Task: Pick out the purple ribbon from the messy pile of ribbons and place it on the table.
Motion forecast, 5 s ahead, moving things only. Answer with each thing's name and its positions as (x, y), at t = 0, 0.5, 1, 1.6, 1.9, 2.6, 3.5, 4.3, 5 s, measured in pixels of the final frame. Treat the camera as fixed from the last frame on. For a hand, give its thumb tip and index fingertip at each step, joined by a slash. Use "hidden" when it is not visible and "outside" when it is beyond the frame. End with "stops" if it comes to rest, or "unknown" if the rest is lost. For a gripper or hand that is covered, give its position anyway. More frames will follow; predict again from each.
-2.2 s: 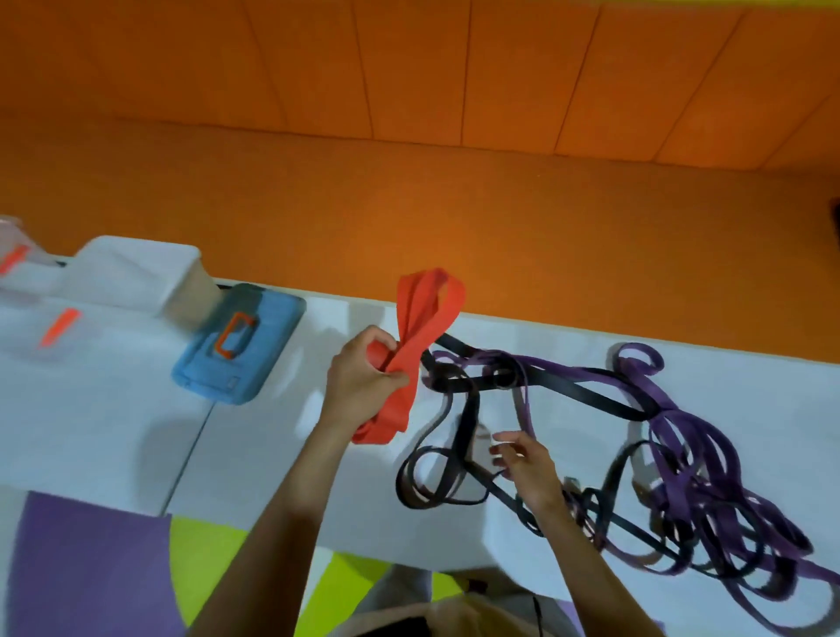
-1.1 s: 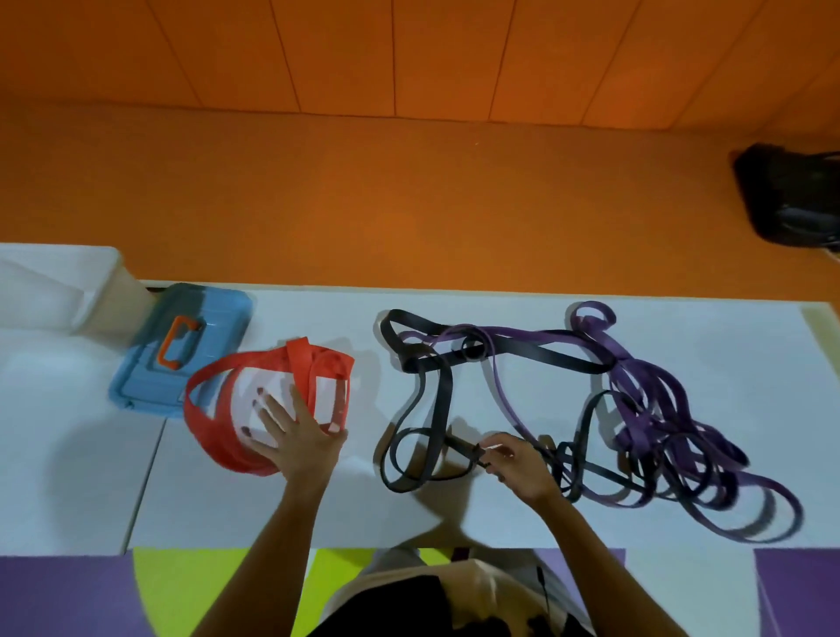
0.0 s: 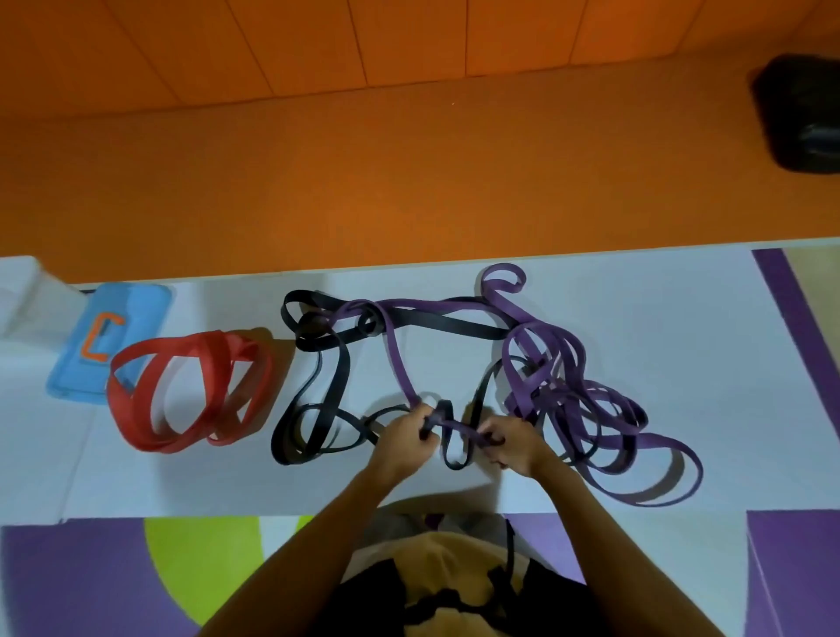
purple ribbon: (551, 381) (544, 373) (534, 361) (539, 370) (529, 373) (528, 365) (532, 371) (539, 378) (547, 374)
left hand: (434, 431)/(438, 417) (426, 412)/(415, 396) (395, 368)/(380, 363) (393, 434)/(381, 442) (358, 397)/(361, 403) (398, 430)/(382, 436) (408, 375)/(402, 380) (367, 359)/(375, 354) (394, 388)/(389, 379)
right hand: (490, 453)/(481, 441) (435, 428)/(425, 406) (521, 407)/(507, 389) (471, 385)/(469, 376) (450, 411)/(440, 392) (504, 395)/(495, 377) (451, 419)/(443, 402) (539, 413)/(537, 385) (472, 428)/(493, 413)

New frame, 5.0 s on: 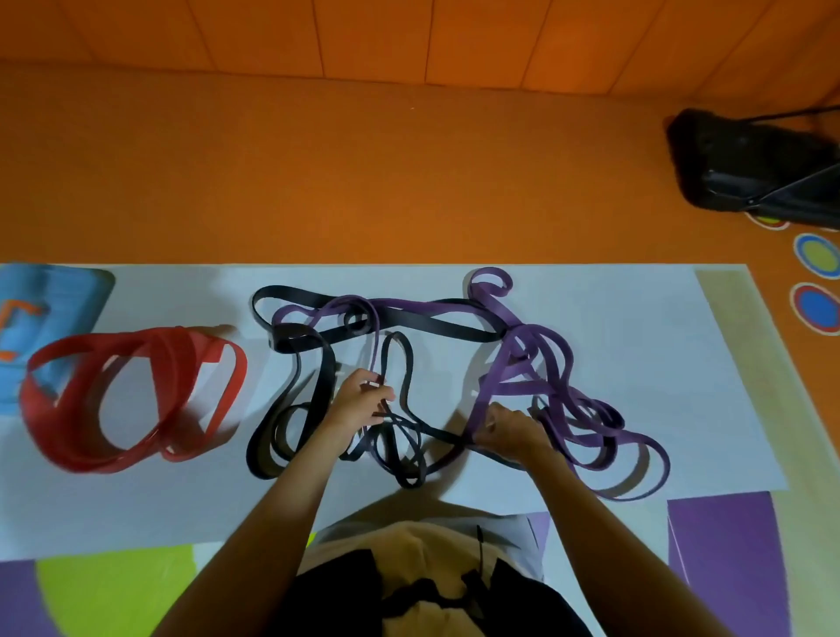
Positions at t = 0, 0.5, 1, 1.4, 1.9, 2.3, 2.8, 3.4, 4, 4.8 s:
purple ribbon: (538, 374) (538, 374) (538, 374) (538, 374) (534, 375) (531, 372) (529, 369) (532, 367) (565, 379) (544, 380)
black ribbon: (348, 394) (352, 399) (352, 415) (345, 417) (351, 417) (354, 410) (352, 405) (352, 411) (359, 406) (382, 404)
left hand: (393, 393)/(384, 383) (402, 427)/(405, 409) (344, 491)/(367, 494) (353, 423)/(352, 457) (360, 462)/(365, 425) (389, 428)/(384, 409) (397, 408)/(400, 387) (389, 420)/(402, 421) (378, 392)/(333, 343) (554, 398)/(531, 385)
right hand: (470, 432)/(487, 417) (506, 438)/(499, 429) (467, 490)/(455, 479) (450, 472)/(454, 481) (473, 420)/(472, 421) (451, 408)/(446, 395) (428, 383)/(422, 393) (447, 327)/(438, 341) (588, 341)/(586, 341) (551, 449)/(569, 389)

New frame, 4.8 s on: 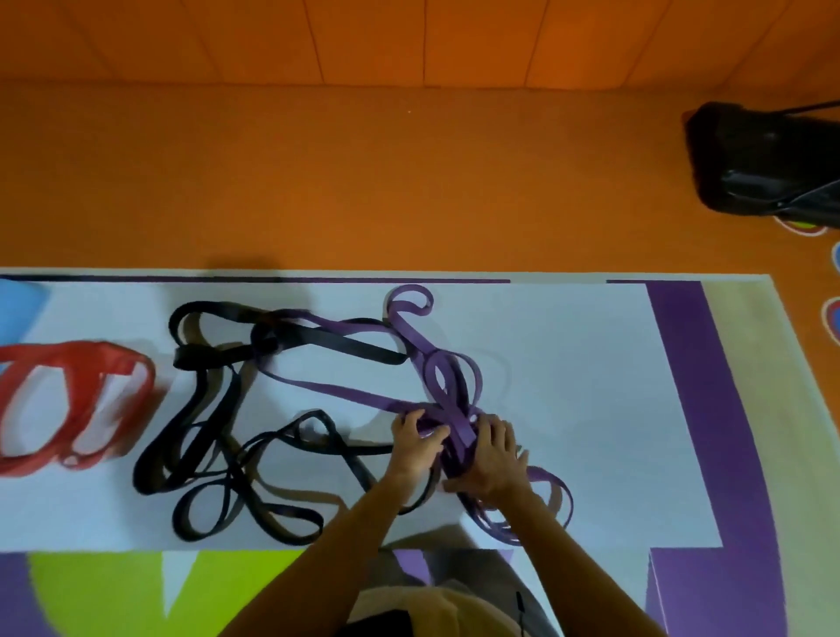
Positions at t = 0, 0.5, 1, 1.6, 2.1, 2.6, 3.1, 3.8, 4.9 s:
purple ribbon: (449, 407) (493, 380) (550, 338) (561, 339) (499, 369) (469, 386) (468, 388) (453, 391) (464, 392)
black ribbon: (256, 427) (256, 427) (257, 416) (257, 423) (257, 423) (257, 423) (251, 411) (251, 413) (241, 402)
left hand: (446, 429)/(431, 413) (415, 405)/(421, 393) (410, 391)/(402, 352) (498, 418)/(490, 421) (458, 433)/(450, 441) (384, 436)/(390, 445) (362, 374)/(354, 385) (206, 322)/(215, 321) (352, 397)/(346, 380)
right hand: (437, 485)/(476, 418) (506, 414)/(509, 400) (565, 376)/(576, 367) (577, 367)/(592, 357) (514, 395)/(529, 376) (469, 435)/(488, 416) (463, 445)/(490, 428) (406, 413)/(420, 384) (433, 480)/(491, 401)

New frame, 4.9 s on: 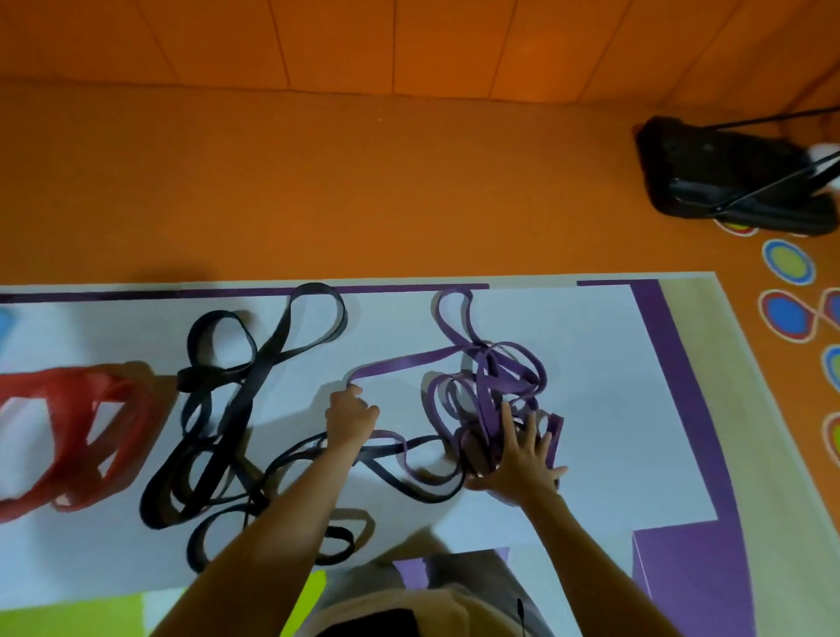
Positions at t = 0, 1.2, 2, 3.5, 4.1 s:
purple ribbon: (488, 397) (511, 369) (534, 344) outside outside
left hand: (372, 408)/(363, 392) (477, 362)/(489, 323) (491, 342)/(483, 331) outside outside
right hand: (461, 485)/(509, 403) (527, 418)/(527, 374) (541, 365)/(561, 332) outside outside

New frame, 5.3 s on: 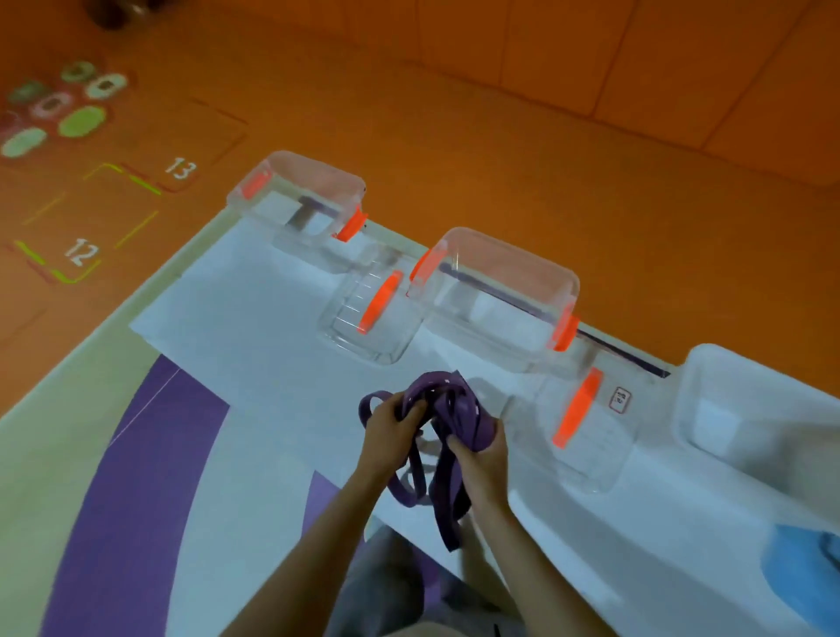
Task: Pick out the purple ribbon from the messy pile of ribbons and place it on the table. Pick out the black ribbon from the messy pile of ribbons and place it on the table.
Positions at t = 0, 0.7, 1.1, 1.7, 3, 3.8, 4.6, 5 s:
purple ribbon: (436, 431) (422, 428) (419, 416) (431, 407) stops
left hand: (420, 403)/(429, 409) (388, 402)/(405, 370) (365, 399)/(377, 367) (412, 484)/(436, 460) outside outside outside outside
right hand: (449, 443)/(471, 417) (421, 429)/(490, 410) (408, 460)/(474, 429) (491, 552)/(526, 527) outside outside outside outside

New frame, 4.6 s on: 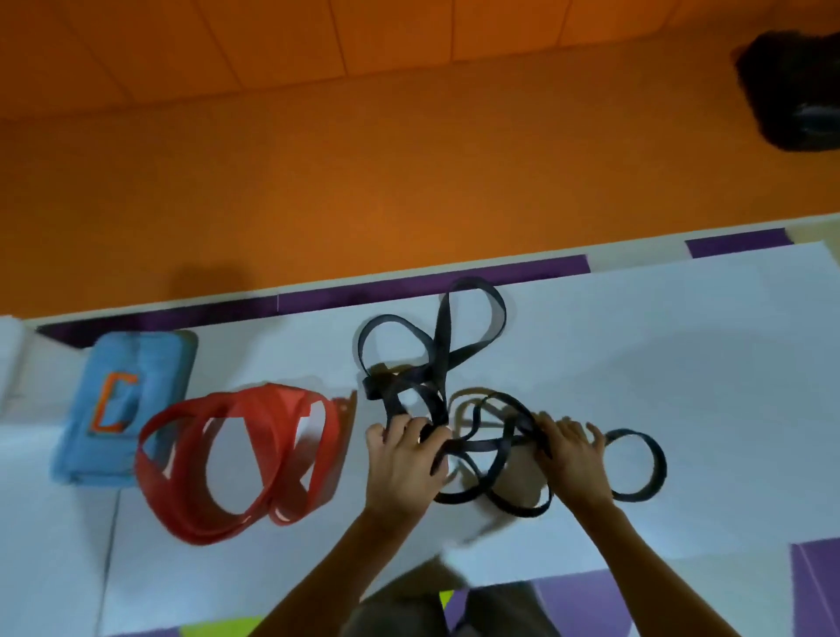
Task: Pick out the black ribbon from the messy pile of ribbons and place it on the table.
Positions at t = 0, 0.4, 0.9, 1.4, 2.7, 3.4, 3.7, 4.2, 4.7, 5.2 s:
black ribbon: (459, 414) (468, 393) (471, 396) (462, 395) (477, 402) (125, 619) outside outside outside outside
left hand: (442, 459)/(442, 439) (445, 394)/(447, 378) (454, 387)/(455, 372) (451, 388)/(416, 350) (455, 409)/(451, 400) outside outside outside outside outside
right hand: (540, 450)/(539, 423) (551, 426)/(549, 400) (553, 430)/(557, 414) (544, 431)/(545, 422) (514, 390)/(513, 368) outside outside outside outside outside

